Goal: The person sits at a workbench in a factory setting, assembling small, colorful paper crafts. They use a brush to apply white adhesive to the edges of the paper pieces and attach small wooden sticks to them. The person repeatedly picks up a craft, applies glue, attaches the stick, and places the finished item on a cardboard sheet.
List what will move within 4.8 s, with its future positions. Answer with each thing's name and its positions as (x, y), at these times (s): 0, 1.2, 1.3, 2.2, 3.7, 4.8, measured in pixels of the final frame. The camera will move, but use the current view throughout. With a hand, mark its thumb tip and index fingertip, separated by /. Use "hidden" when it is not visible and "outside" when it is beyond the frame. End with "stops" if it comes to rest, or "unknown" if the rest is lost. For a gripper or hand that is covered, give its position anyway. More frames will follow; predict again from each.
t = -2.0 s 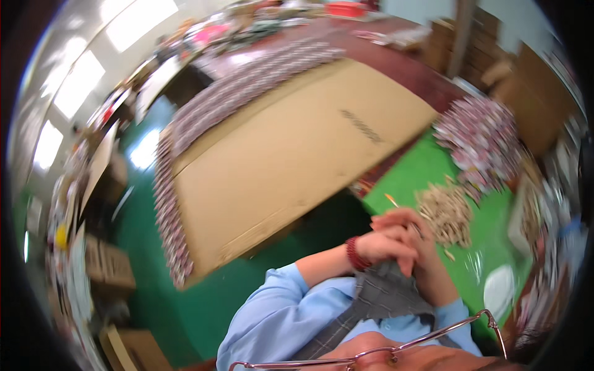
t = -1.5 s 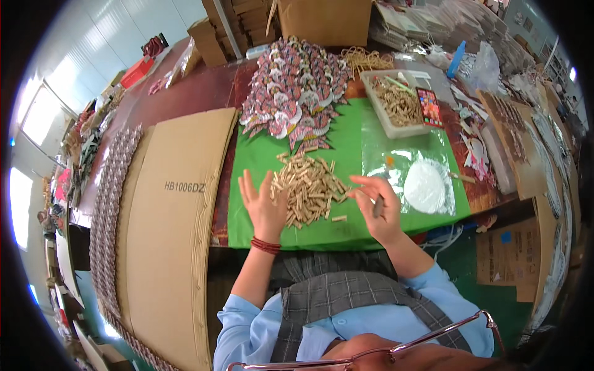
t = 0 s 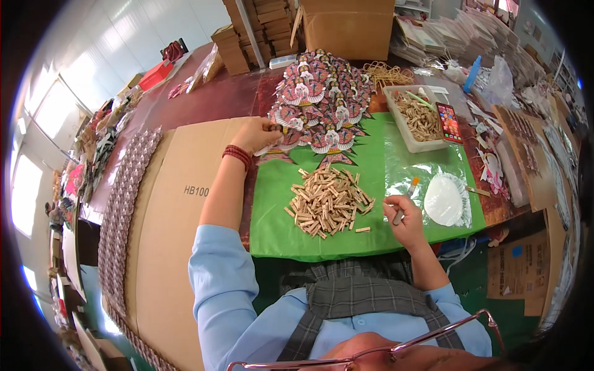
small flat glue brush with orange bristles: (407, 199) (407, 211) (406, 209) (520, 194) (423, 211) (406, 217)
small colorful paper swallow kite: (286, 139) (363, 221) (366, 219) (293, 161) (376, 217) (370, 215)
left hand: (282, 140)/(271, 136) (344, 231)/(350, 230) (343, 228)/(350, 225) (272, 180)/(275, 170) (364, 231)/(367, 223) (362, 231)/(361, 217)
right hand: (386, 207)/(388, 201) (383, 222)/(387, 218) (381, 222)/(385, 215) (497, 188)/(499, 185) (389, 216)/(403, 213) (369, 243)/(379, 221)

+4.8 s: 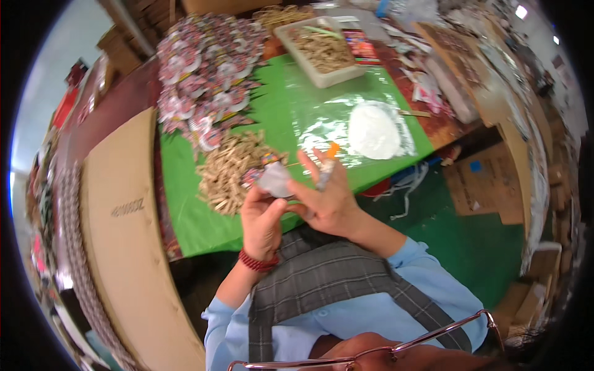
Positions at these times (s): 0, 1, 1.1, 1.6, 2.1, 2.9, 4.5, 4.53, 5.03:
small flat glue brush with orange bristles: (327, 167) (412, 165) (410, 166) (413, 167) (423, 159) (344, 169) (347, 187) (345, 190) (331, 212)
small colorful paper swallow kite: (273, 180) (276, 188) (276, 188) (276, 189) (275, 188) (288, 197) (270, 188) stops
left hand: (278, 199)/(274, 181) (274, 195)/(273, 185) (275, 196)/(273, 185) (275, 197)/(273, 186) (276, 198)/(274, 187) (285, 204)/(288, 199) (266, 198)/(270, 190) stops
right hand: (292, 208)/(293, 182) (407, 161)/(405, 161) (405, 162)/(403, 162) (407, 166)/(408, 159) (418, 155)/(415, 153) (334, 173)/(328, 175) (343, 189)/(335, 185) (343, 192)/(335, 188) (326, 211)/(320, 203)

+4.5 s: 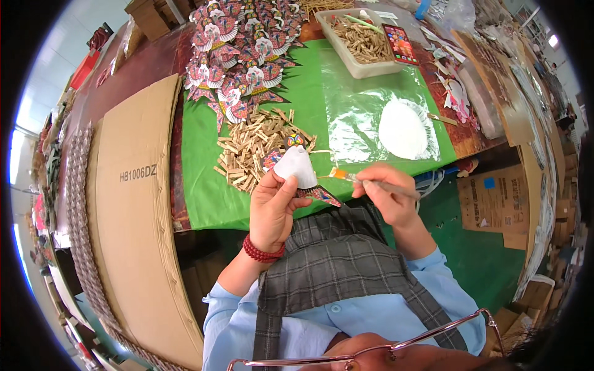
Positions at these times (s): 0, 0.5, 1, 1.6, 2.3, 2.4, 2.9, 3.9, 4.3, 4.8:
small flat glue brush with orange bristles: (373, 183) (358, 203) (364, 201) (388, 182) (375, 168) (377, 166) (378, 164) (315, 195) (345, 165) (348, 159)
small colorful paper swallow kite: (295, 169) (295, 169) (294, 169) (302, 174) (313, 170) (311, 169) (316, 184) (259, 190) stops
small wooden clothespin: hidden hidden hidden hidden hidden hidden hidden hidden (295, 177) (321, 161)
left hand: (290, 179)/(295, 172) (292, 179)/(295, 175) (291, 180)/(294, 174) (294, 180)/(303, 169) (279, 184)/(303, 181) (286, 189)/(306, 183) (298, 206)/(309, 195) (277, 207)/(252, 197) (258, 208)/(237, 202) (265, 213)/(235, 210)
right hand: (370, 184)/(363, 179) (351, 201)/(348, 191) (360, 198)/(356, 190) (383, 182)/(377, 174) (349, 181)/(357, 164) (346, 177)/(357, 173) (354, 174)/(360, 167) (291, 213)/(289, 208) (311, 179)/(313, 169) (328, 171)/(328, 163)

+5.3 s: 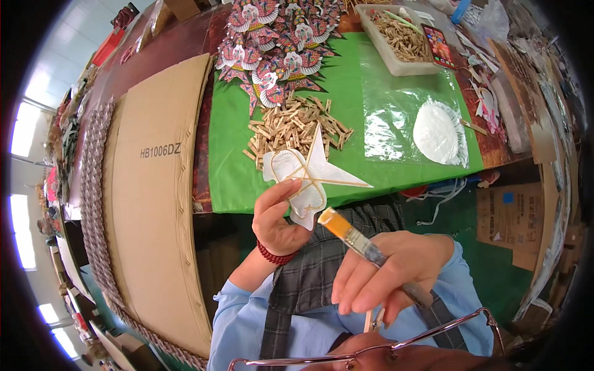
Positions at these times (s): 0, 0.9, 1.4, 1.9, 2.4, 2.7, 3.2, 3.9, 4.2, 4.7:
small flat glue brush with orange bristles: (373, 254) (384, 202) (381, 200) (430, 168) (373, 161) (390, 161) (406, 169) (381, 161) (379, 168) (404, 169)
small colorful paper swallow kite: (303, 177) (308, 175) (309, 170) (300, 148) (316, 151) (309, 149) (305, 146) (328, 154) (329, 156) (315, 147)
small wooden clothespin: (373, 321) (338, 203) (337, 199) (266, 136) hidden hidden hidden hidden hidden hidden
left hand: (318, 208)/(282, 201) (323, 202)/(299, 189) (334, 206)/(304, 190) (316, 187)/(311, 172) (317, 188)/(319, 171) (309, 184)/(311, 172) (317, 187)/(314, 164) (326, 182)/(329, 169) (338, 189)/(329, 167) (318, 172)/(318, 176)
right hand: (387, 324)/(365, 313) (354, 218)/(354, 202) (351, 208)/(353, 199) (385, 168)/(396, 152) (347, 167)/(352, 163) (362, 165)/(367, 161) (373, 170)/(385, 159) (356, 164)/(365, 168) (357, 168)/(359, 172) (406, 181)/(404, 164)

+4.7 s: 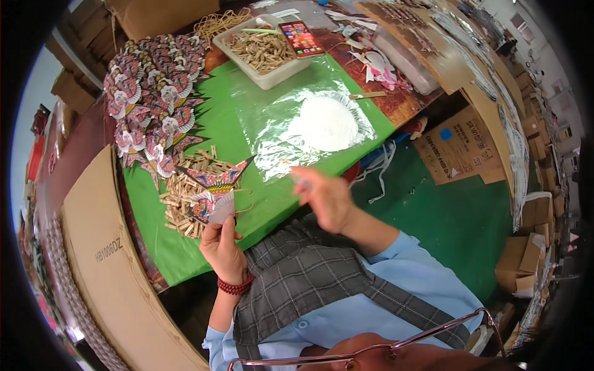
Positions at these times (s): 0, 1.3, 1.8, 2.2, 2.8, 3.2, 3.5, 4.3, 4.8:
small flat glue brush with orange bristles: (297, 181) (386, 139) (285, 184) (290, 184) (298, 193) (282, 210) (262, 227) (295, 196) (298, 178)
small colorful paper swallow kite: (214, 198) (225, 195) (237, 198) (226, 196) (215, 193) (211, 197) (207, 196) (211, 198) (225, 199)
left hand: (227, 217)/(229, 221) (230, 217)/(234, 219) (238, 221)/(243, 224) (225, 218)/(232, 221) (216, 216)/(223, 217) (216, 217)/(223, 217) (215, 217)/(220, 218) (216, 218)/(223, 218) (228, 221)/(233, 224)
right hand: (304, 191)/(295, 176) (384, 136)/(382, 133) (273, 190)/(270, 191) (285, 186)/(279, 185) (288, 197)/(284, 188) (272, 214)/(269, 201) (256, 227)/(248, 217) (284, 198)/(283, 189) (287, 181)/(281, 179)

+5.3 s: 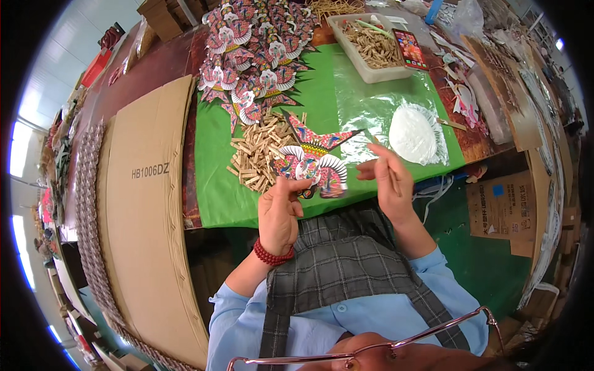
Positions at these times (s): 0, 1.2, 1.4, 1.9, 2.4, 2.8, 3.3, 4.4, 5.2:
small flat glue brush with orange bristles: (387, 171) (355, 159) (344, 160) (334, 182) (330, 188) (353, 143) (326, 147) (348, 149) (364, 208)
small colorful paper swallow kite: (310, 165) (283, 162) (281, 158) (273, 191) (277, 198) (273, 202) (272, 206) (272, 211) (276, 217)
small wooden clothespin: hidden hidden hidden hidden hidden hidden hidden (325, 165) (314, 221)
left hand: (283, 179)/(303, 182) (281, 187)/(295, 183) (302, 217)/(291, 209) (300, 204)/(266, 171) (300, 205)/(279, 175) (292, 208)/(254, 182) (294, 216)/(242, 202) (284, 224)/(211, 213) (301, 221)/(265, 186)
right hand: (375, 162)/(370, 147) (326, 167)/(330, 159) (322, 171)/(321, 162) (318, 199)/(316, 192) (318, 205)/(314, 199) (332, 162)/(330, 150) (329, 158)/(326, 154) (330, 166)/(328, 159) (331, 231)/(324, 223)

